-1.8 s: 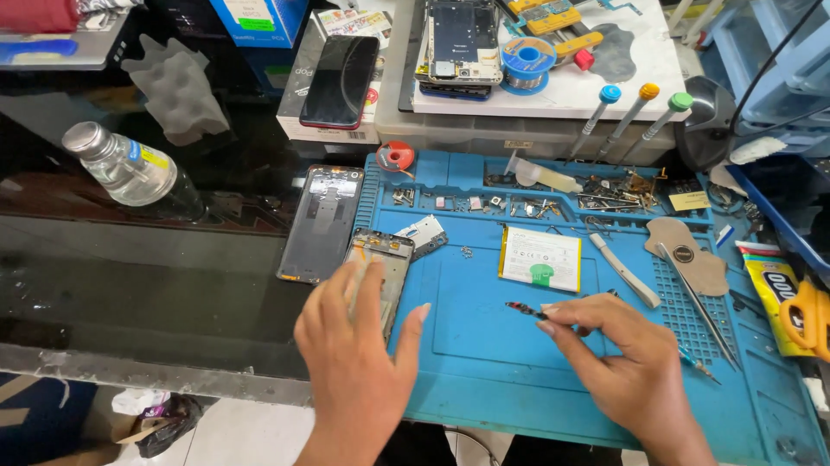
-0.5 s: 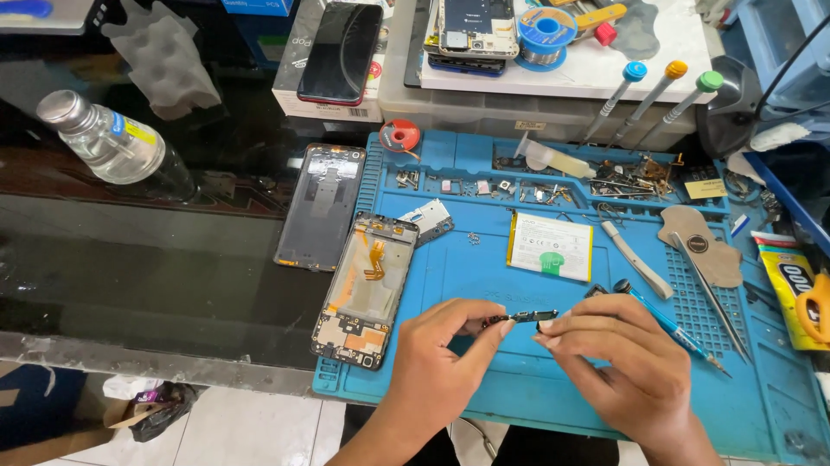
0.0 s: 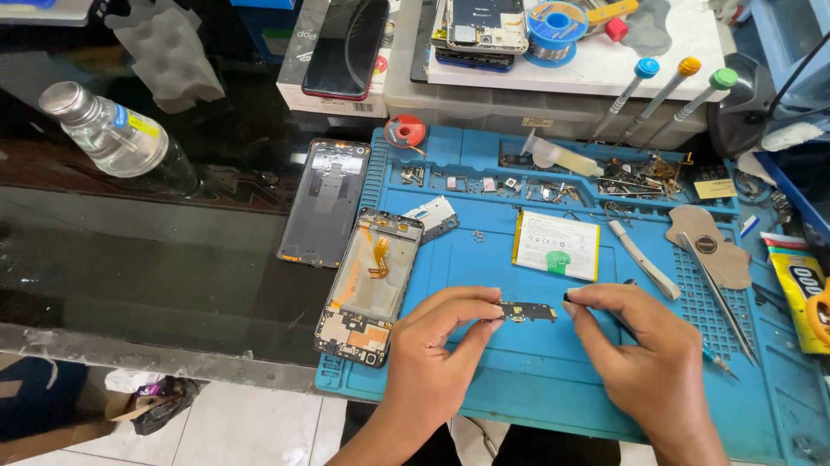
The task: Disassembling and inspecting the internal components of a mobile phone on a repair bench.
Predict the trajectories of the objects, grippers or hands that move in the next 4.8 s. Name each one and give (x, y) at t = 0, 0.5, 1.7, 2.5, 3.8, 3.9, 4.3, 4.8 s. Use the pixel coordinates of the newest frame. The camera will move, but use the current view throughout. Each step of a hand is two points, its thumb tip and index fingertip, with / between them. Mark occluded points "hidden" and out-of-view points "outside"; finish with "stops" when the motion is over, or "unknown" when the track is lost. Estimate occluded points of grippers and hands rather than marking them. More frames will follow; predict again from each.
small black charging circuit board: (519, 312) (520, 315) (542, 361) (539, 365) (538, 328) (540, 326) (542, 325) (545, 318)
small red rubber gasket: hidden hidden hidden (512, 370) (512, 329) (511, 330) (509, 332) (506, 334)
left hand: (493, 319)/(501, 313) (490, 322)/(500, 329) (516, 351)/(519, 325) (513, 351)/(520, 325) (499, 325)/(519, 326) (508, 334)/(519, 321) (508, 337)/(515, 319) (500, 337)/(510, 334)
right hand: (576, 309)/(575, 298) (567, 316)/(558, 310) (570, 352)/(552, 370) (566, 354)/(555, 375) (563, 338)/(551, 316) (560, 335)/(556, 314) (554, 350)/(556, 301) (567, 342)/(568, 301)

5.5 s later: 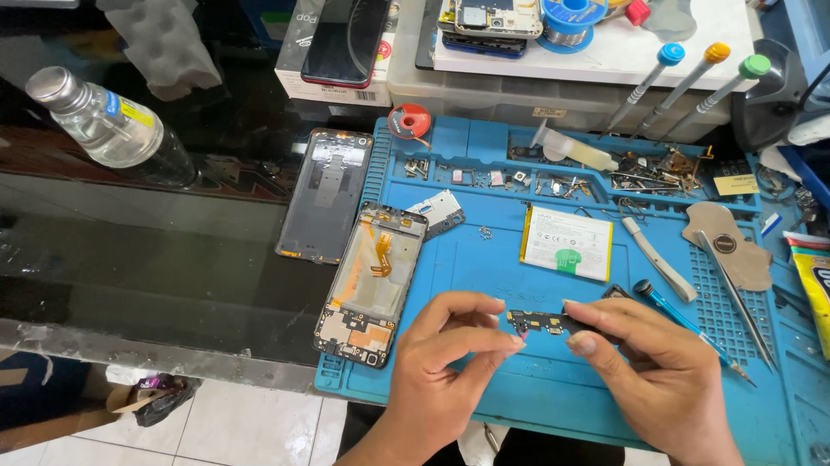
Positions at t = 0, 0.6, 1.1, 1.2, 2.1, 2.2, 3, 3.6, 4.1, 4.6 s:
small black charging circuit board: (550, 322) (553, 337) (562, 326) (566, 321) (569, 323) (568, 322) (566, 322) (552, 335) (538, 333) (535, 338)
small red rubber gasket: (521, 334) (523, 335) (516, 324) (499, 315) (495, 319) (491, 315) (468, 298) (454, 288) stops
left hand: (513, 343)/(521, 345) (515, 341)/(527, 344) (497, 331)/(505, 328) (492, 330)/(497, 329) (483, 324)/(489, 322) (471, 312)/(485, 311) (466, 294)/(475, 288) (533, 346)/(534, 312) (521, 339)/(520, 316) (526, 351)/(526, 323)
right hand: (575, 341)/(570, 308) (576, 334)/(568, 315) (600, 324)/(589, 310) (607, 321)/(598, 309) (612, 323)/(600, 309) (612, 322)/(601, 309) (608, 322)/(591, 310) (593, 332)/(570, 317) (575, 336)/(560, 315) (642, 301)/(648, 271)

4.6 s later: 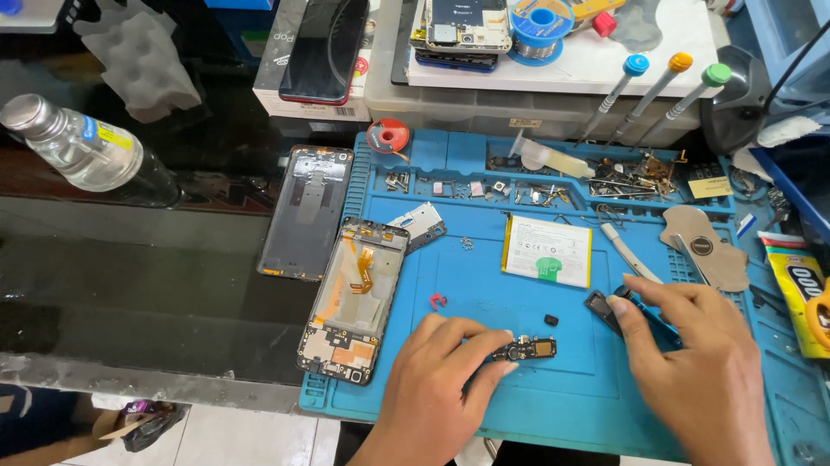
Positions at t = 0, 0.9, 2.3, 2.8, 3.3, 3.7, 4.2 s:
blue metal precision screwdriver: (664, 329) (678, 324) (678, 325) (682, 323) (764, 333) (701, 325) (706, 326)
left hand: (510, 363)/(509, 335) (511, 363)/(509, 339) (508, 352)/(507, 324) (508, 357)/(506, 335) (509, 361)/(509, 334) (510, 360)/(511, 340) (505, 359)/(503, 359)
right hand: (623, 308)/(628, 277) (659, 320)/(661, 286) (654, 319)/(657, 281) (668, 324)/(679, 290) (780, 327)/(786, 310) (715, 326)/(732, 298) (691, 334)/(690, 292)

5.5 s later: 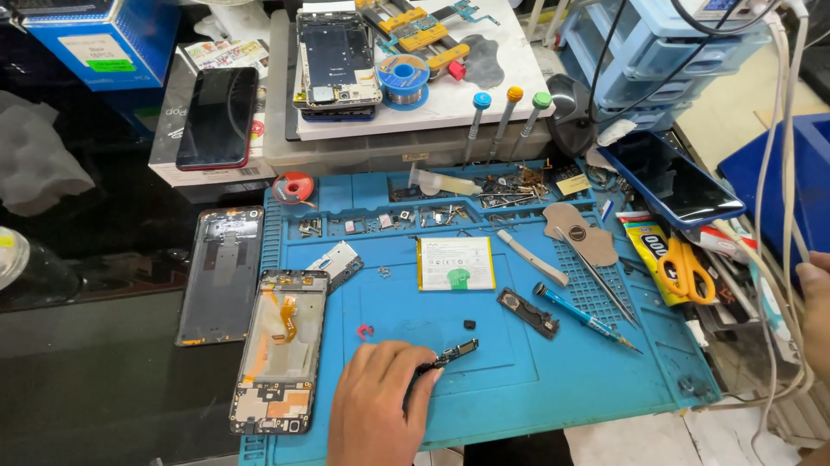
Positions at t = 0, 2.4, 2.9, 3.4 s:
small black charging circuit board: (447, 356) hidden (510, 337) (490, 346)
white and teal toothbrush: (768, 306) hidden (514, 310) (497, 313)
glass dispenser bottle with metal cap: (5, 256) (5, 256) outside (63, 300)
left hand: (435, 370)/(432, 358) (283, 350)/(282, 315) outside (76, 320)/(8, 283)

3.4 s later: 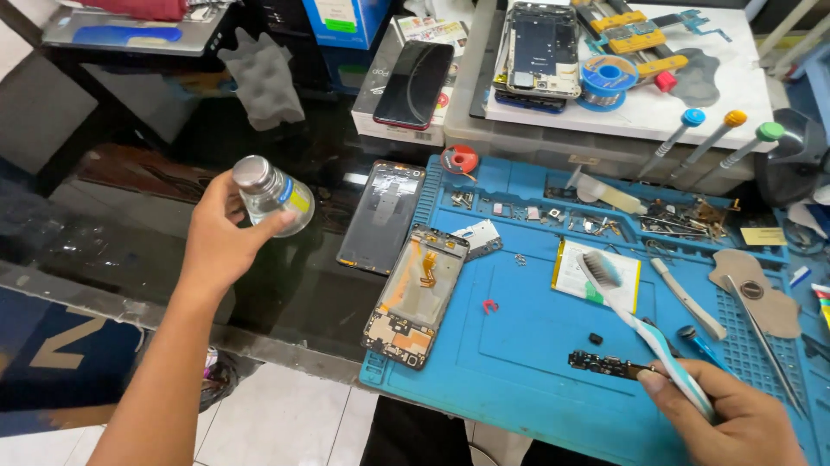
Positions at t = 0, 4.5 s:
small black charging circuit board: (607, 366) (614, 411)
glass dispenser bottle with metal cap: (274, 198) (323, 212)
left hand: (289, 215)/(255, 173) (598, 433)/(590, 381)

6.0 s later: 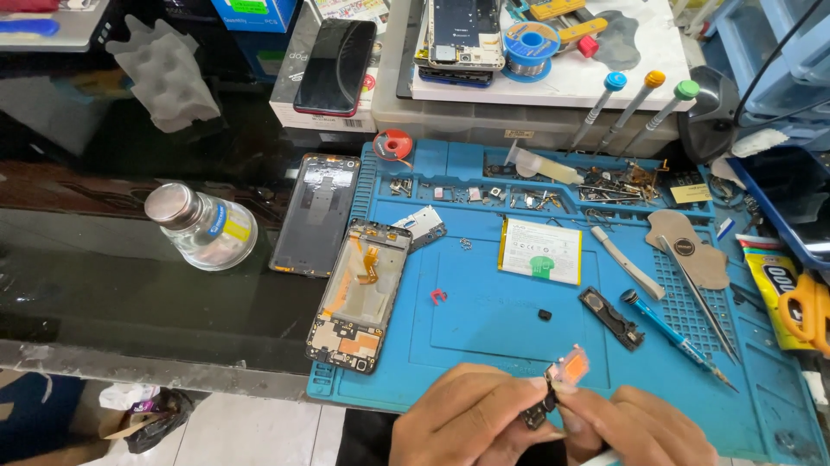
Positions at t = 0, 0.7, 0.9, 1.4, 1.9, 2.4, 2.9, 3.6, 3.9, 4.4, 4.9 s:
small black charging circuit board: (554, 386) (571, 383) (570, 386) (567, 399) (562, 382) (557, 384) (568, 390) (566, 393) (555, 392) stops
white and teal toothbrush: (604, 458) (610, 460) (612, 458) (605, 461) (566, 450) (604, 448) (630, 447) (635, 451) (619, 450) stops
left hand: (553, 411)/(538, 383) (534, 395)/(542, 376) (545, 399)/(545, 378) (530, 420)/(546, 384) (528, 397)/(543, 384) (516, 391)/(516, 343) (513, 397)/(523, 351) (535, 405)/(536, 358) (538, 398)/(528, 367) (538, 395)/(529, 383) (533, 394)/(534, 405)
right hand: (577, 400)/(571, 377) (564, 408)/(566, 381) (582, 465)/(561, 387) (570, 421)/(563, 392) (558, 441)/(556, 399) (557, 401)/(598, 346) (573, 422)/(607, 351) (574, 426)/(606, 363) (561, 408)/(591, 364) (557, 412)/(580, 369) (559, 411)/(579, 371)

